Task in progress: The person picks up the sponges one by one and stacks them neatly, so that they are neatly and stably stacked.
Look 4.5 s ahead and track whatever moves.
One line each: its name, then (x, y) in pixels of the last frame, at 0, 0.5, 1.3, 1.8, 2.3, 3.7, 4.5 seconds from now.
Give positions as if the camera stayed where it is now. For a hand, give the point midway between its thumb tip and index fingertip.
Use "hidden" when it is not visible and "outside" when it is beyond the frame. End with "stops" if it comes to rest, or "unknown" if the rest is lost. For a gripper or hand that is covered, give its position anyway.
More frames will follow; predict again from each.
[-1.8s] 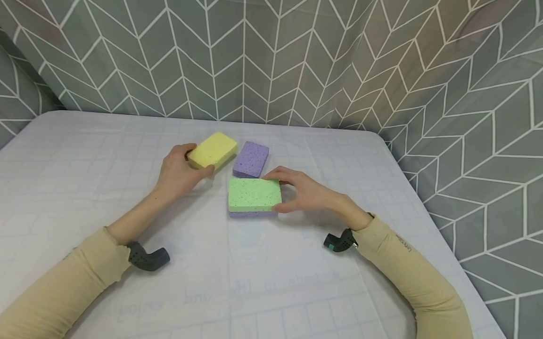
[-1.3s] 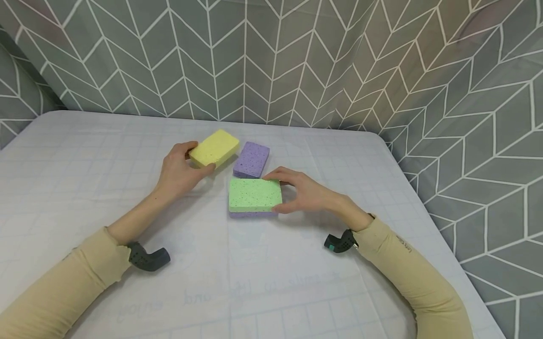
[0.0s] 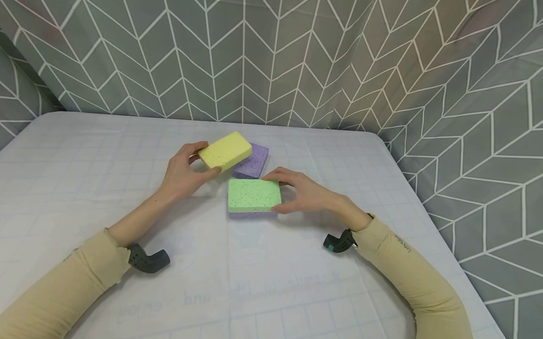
yellow sponge: (225, 153) (232, 156) (238, 158) (243, 163) (248, 169) (254, 182) (255, 187)
left hand: (209, 155) (214, 158) (219, 159) (224, 165) (228, 169) (234, 181) (236, 186)

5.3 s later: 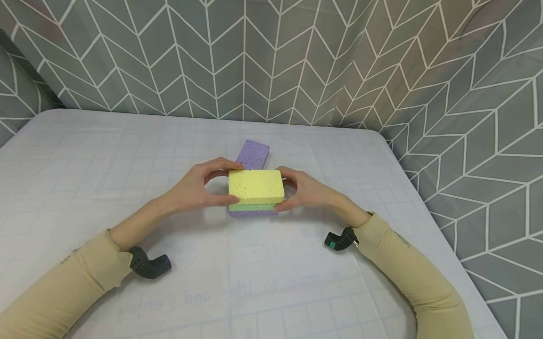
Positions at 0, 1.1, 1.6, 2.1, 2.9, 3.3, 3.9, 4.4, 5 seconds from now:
left hand: (237, 185) (237, 185) (237, 185) (237, 185) (236, 186) (236, 185) (232, 174) (223, 161) (229, 164)

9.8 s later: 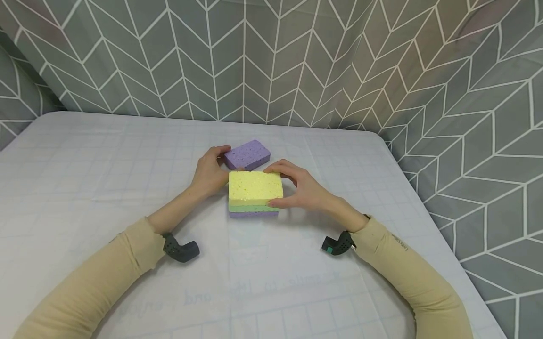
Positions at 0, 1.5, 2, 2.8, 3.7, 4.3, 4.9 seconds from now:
purple sponge: (247, 155) (250, 149) (252, 148) (252, 151) (253, 153) (251, 163) (253, 168)

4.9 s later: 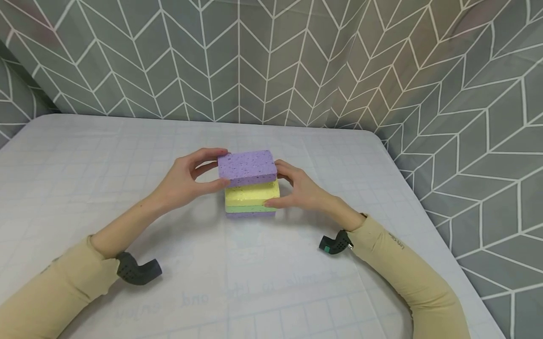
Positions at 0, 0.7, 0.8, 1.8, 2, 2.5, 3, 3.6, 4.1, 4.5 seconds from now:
purple sponge: (248, 168) (251, 172) (252, 173) (253, 180) stops
left hand: (224, 167) (227, 171) (227, 172) (230, 180) stops

